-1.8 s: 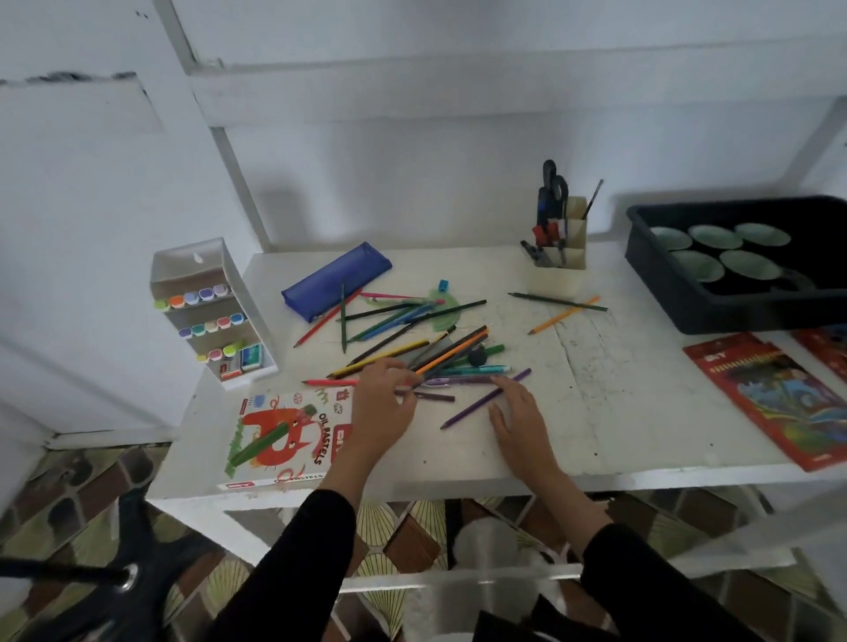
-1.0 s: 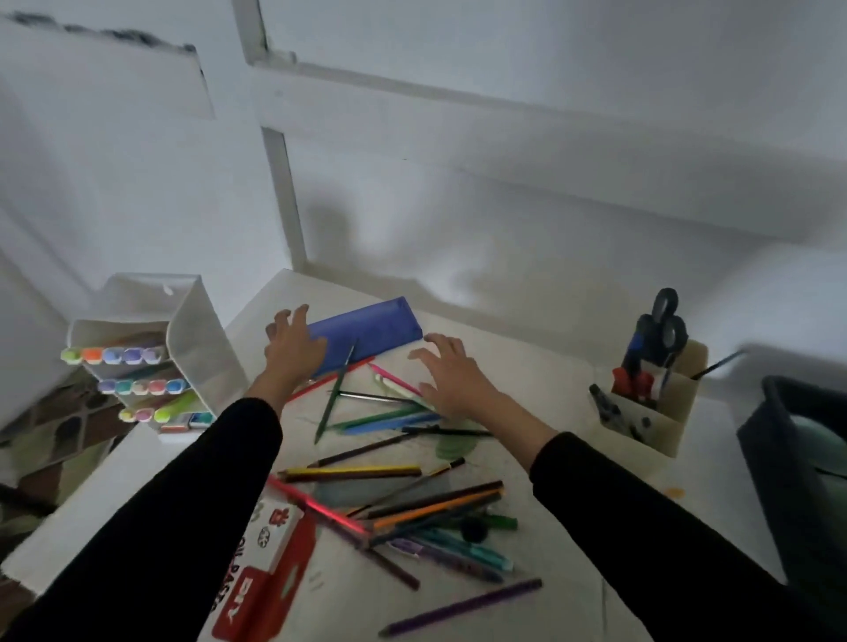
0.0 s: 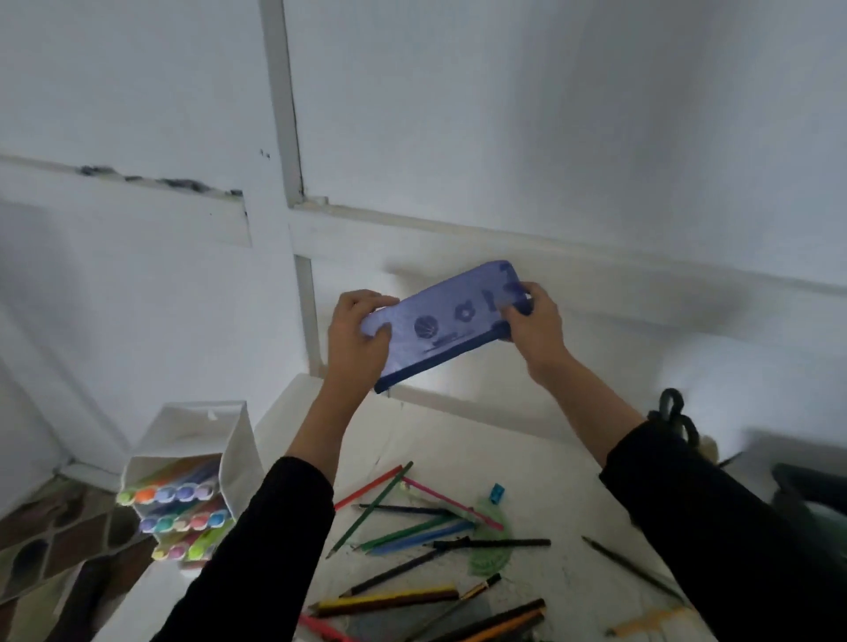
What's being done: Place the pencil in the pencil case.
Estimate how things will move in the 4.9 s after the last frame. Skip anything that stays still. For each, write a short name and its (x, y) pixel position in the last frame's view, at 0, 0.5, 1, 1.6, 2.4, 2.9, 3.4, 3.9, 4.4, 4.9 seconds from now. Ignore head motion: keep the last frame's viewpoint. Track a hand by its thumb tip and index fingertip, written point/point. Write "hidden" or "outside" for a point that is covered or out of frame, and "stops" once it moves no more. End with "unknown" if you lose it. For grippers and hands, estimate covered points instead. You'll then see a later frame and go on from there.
blue mesh pencil case: (445, 322) (796, 19) outside outside (577, 221) (485, 483) (485, 550) outside outside outside
left hand: (383, 322)/(395, 302) (595, 118)/(675, 57) outside outside (580, 153)/(547, 106) (490, 435)/(496, 450) (428, 477)/(428, 507) (362, 613)/(370, 635) outside outside
right hand: (505, 301)/(510, 285) outside outside outside (585, 220)/(619, 236) (494, 467)/(487, 472) (527, 538)/(522, 553) outside outside outside

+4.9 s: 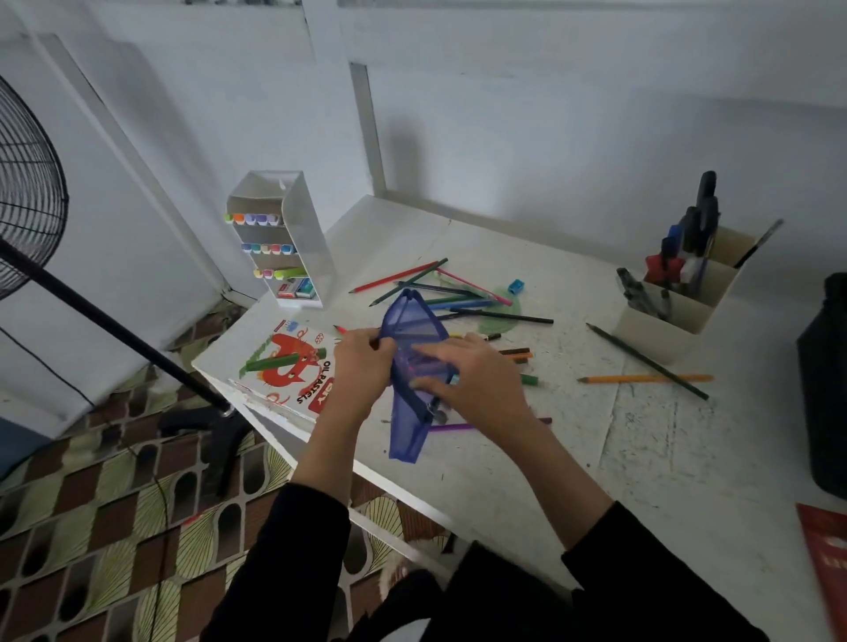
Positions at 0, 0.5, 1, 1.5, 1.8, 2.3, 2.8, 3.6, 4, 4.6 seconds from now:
blue mesh pencil case: (413, 371) (404, 356) (416, 364) (412, 356) (403, 348) (376, 344) (353, 303) (390, 281) (368, 283) (384, 292)
light purple pen: (416, 375) (400, 359) (411, 365) (410, 357) (403, 350) hidden hidden hidden hidden hidden
teal pen: (482, 385) (481, 384) (470, 318) (400, 348) (390, 340) (362, 336) (344, 291) (376, 270) hidden hidden
round black eraser: (499, 380) (499, 380) (499, 380) (494, 394) (488, 361) (377, 362) (353, 320) (389, 298) (366, 298) hidden
small blue sharpener: (516, 286) (516, 286) (516, 286) (516, 286) (516, 286) (516, 286) (515, 288) (419, 285) (364, 283) (379, 289)
white pen: (462, 285) (462, 285) hidden hidden hidden hidden hidden hidden hidden (373, 266)
left hand: (386, 338)/(397, 351) (371, 330)/(381, 336) (385, 335)/(395, 341) (379, 329)/(392, 334) (371, 317)/(384, 325) (342, 318)/(358, 325) (323, 277)/(340, 283) (362, 259)/(376, 264) (346, 257)/(358, 257) (363, 264)/(375, 271)
right hand: (409, 376)/(418, 346) (510, 394)/(516, 386) (482, 322)/(486, 303) (483, 403)/(491, 384) (482, 369)/(484, 351) (432, 328)/(420, 317) (519, 300)/(500, 279) (454, 254)/(445, 239) (489, 290)/(478, 282) (399, 286)/(401, 283)

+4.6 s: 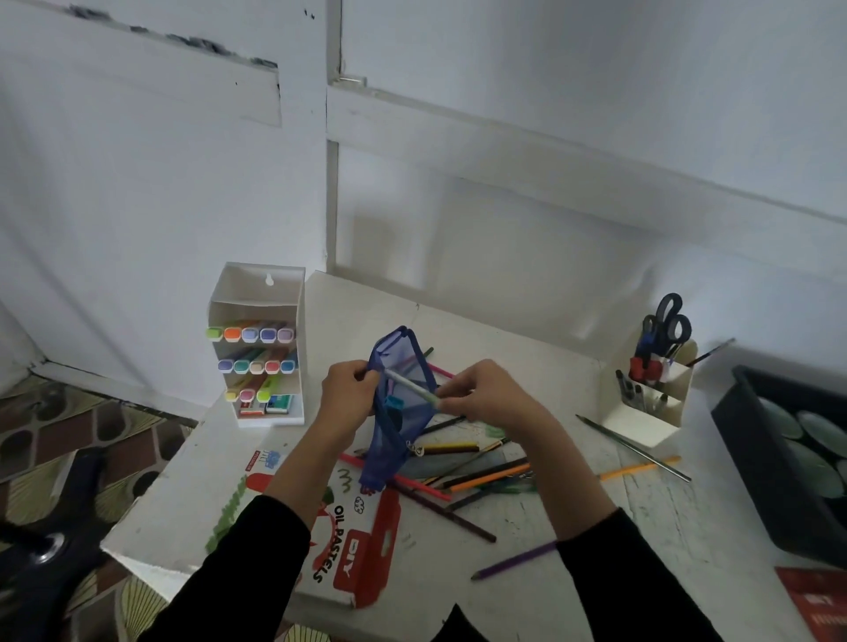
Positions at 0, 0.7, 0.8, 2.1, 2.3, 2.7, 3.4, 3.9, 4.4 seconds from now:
blue mesh pencil case: (398, 405) (391, 415) (388, 418) (332, 471) (334, 474) (343, 473) (345, 474) (343, 475) (340, 479)
small blue sharpener: (393, 402) (386, 418) (383, 421) (346, 465) (348, 466) (353, 470) hidden hidden hidden
white pen: (409, 385) (399, 414) (396, 415) (330, 457) (332, 459) (337, 462) (337, 467) (335, 468) hidden
green protractor: hidden (499, 412) (498, 413) (323, 480) (327, 481) (333, 484) (335, 480) (331, 482) (328, 480)
clear ruler: hidden (456, 461) (456, 461) (413, 460) (415, 461) (440, 416) (341, 457) (339, 459) hidden
yellow and black striped pencil: (466, 462) (466, 462) (466, 462) (466, 462) (466, 462) (466, 462) (447, 469) (445, 414) (335, 459)
left hand: (370, 372)/(384, 379) (358, 390)/(370, 397) (355, 394)/(369, 398) (281, 457)/(298, 454) (285, 455)/(295, 449) (298, 447)/(307, 445) (302, 445)/(307, 444) (303, 447)/(309, 449) (297, 455)/(306, 455)
right hand: (436, 406)/(431, 399) (490, 414)/(510, 399) (489, 415)/(510, 400) (439, 481)/(440, 461) (440, 467)/(436, 459) (449, 411)/(446, 409) (441, 472)/(435, 464) (457, 403)/(446, 392) (371, 457)/(349, 433)

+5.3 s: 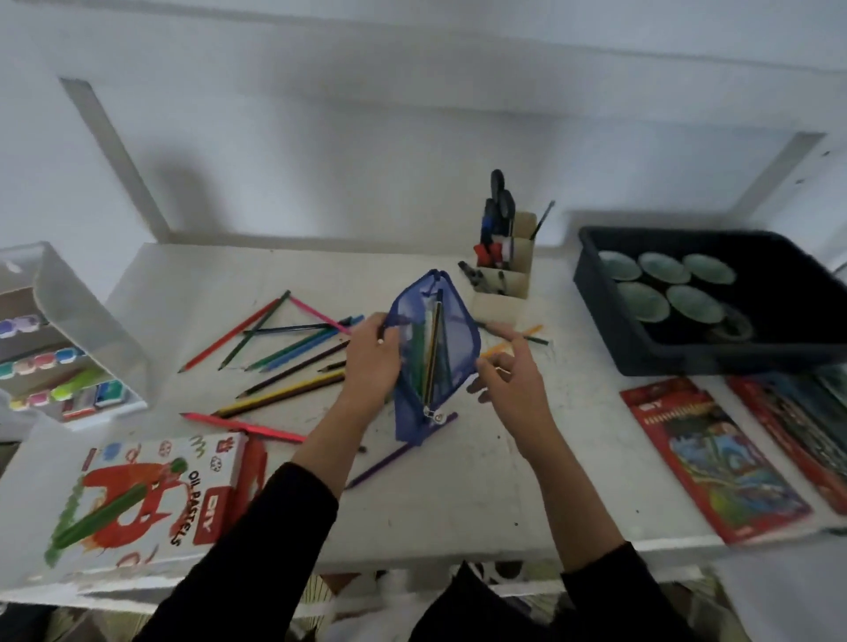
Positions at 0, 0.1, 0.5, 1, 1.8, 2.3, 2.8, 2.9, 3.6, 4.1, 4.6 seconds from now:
blue mesh pencil case: (430, 353) (422, 354) (279, 354) (256, 393) (257, 397) (259, 396) (256, 397) (259, 396) (244, 386) (292, 347) (366, 311)
green protractor: (417, 355) (411, 354) (273, 355) (241, 396) (236, 398) (237, 397) hidden hidden hidden hidden hidden
yellow and black striped pencil: (433, 351) (428, 351) (287, 346) (252, 387) (243, 390) (240, 391) (227, 395) (221, 388) hidden hidden hidden
green pen: (380, 401) (385, 399) (403, 392) (348, 315) (226, 388) (222, 390) (199, 396) hidden hidden hidden hidden
clear pen with blue cap: hidden hidden (388, 394) (388, 394) (390, 386) (417, 342) (243, 389) hidden hidden hidden hidden
left hand: (387, 328)/(406, 322) (375, 324)/(395, 316) (224, 348)/(242, 334) (195, 386)/(209, 377) (199, 379)/(194, 369) (201, 378)/(191, 365) (216, 396)/(230, 388) (229, 415)/(256, 404) (294, 401)/(295, 400) (248, 292)/(231, 320) (320, 293)/(316, 285)
right hand: (477, 358)/(484, 332) (478, 371)/(469, 359) (413, 395)/(415, 381) (379, 305)/(379, 293) (412, 388)/(412, 379) (423, 326)/(416, 325) (277, 383)/(256, 372) (323, 377)/(302, 374) (287, 447)/(289, 401) (306, 317)/(302, 314) (383, 281)/(375, 268)

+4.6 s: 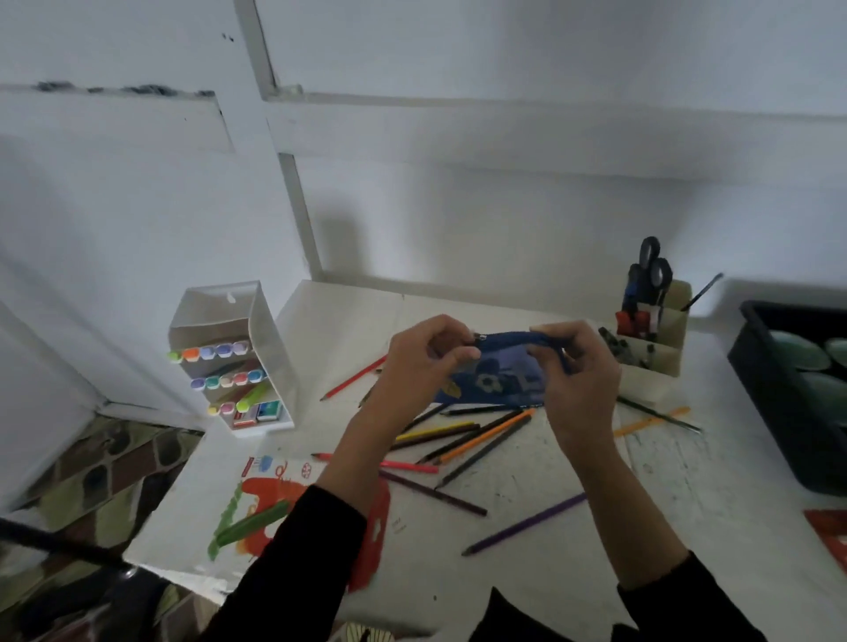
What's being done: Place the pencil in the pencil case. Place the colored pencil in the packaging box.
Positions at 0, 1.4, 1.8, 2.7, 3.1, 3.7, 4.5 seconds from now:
blue mesh pencil case: (503, 369) (554, 392) (567, 388) (360, 327) stops
red colored pencil box: (830, 536) (830, 536) (830, 536) (830, 536) (830, 536) outside outside
left hand: (471, 349)/(470, 342) (483, 364)/(481, 367) (523, 396)/(523, 356) (358, 357)/(354, 341) (461, 387)/(464, 372) outside (648, 584)/(607, 515)
right hand: (535, 345)/(537, 334) (632, 380)/(636, 362) (628, 362)/(635, 342) (542, 447)/(537, 429) (620, 448)/(621, 419) outside (705, 579)/(684, 533)

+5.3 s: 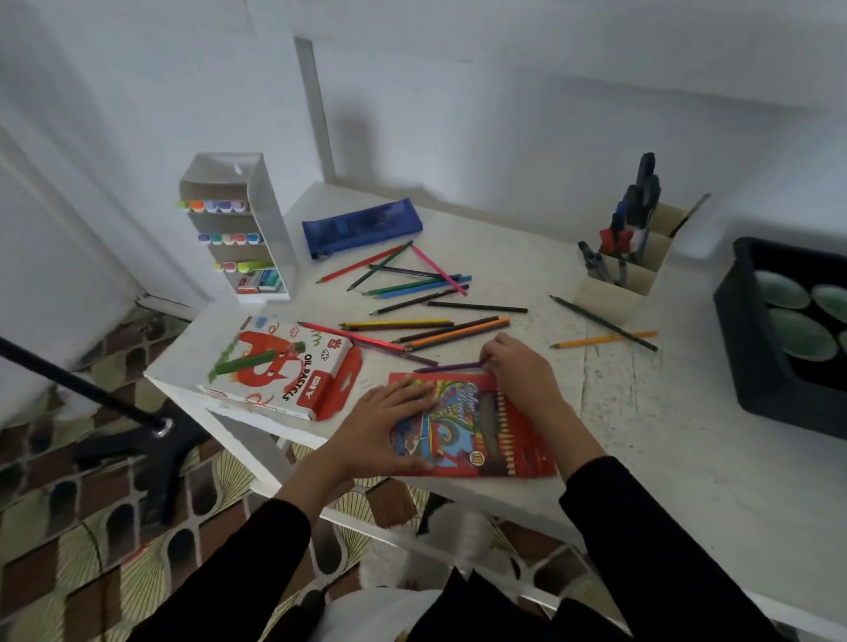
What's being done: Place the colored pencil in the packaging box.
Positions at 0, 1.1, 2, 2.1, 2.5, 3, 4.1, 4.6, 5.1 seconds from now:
red colored pencil box: (466, 425) (526, 409) (540, 407) stops
purple colored pencil: (457, 367) (586, 410) hidden hidden hidden hidden hidden hidden hidden
light orange colored pencil: (603, 340) (603, 340) (606, 340) (605, 339) (588, 333) (594, 378) hidden hidden hidden
dark green colored pencil: (603, 323) (603, 323) (603, 323) (603, 323) (603, 323) (603, 323) (603, 323) (588, 322) (615, 356)
left hand: (436, 461)/(439, 394) (469, 411)/(439, 372) (479, 414)/(449, 364) (478, 414)/(447, 365) (480, 413)/(446, 365) (473, 410)/(446, 365) stops
right hand: (488, 359)/(483, 358) (627, 402)/(609, 400) (576, 353)/(563, 334) (568, 347)/(558, 343) (613, 299)/(606, 289) (671, 370)/(668, 364) (565, 421)/(568, 403) (596, 323)/(599, 319) (620, 338)/(620, 336)

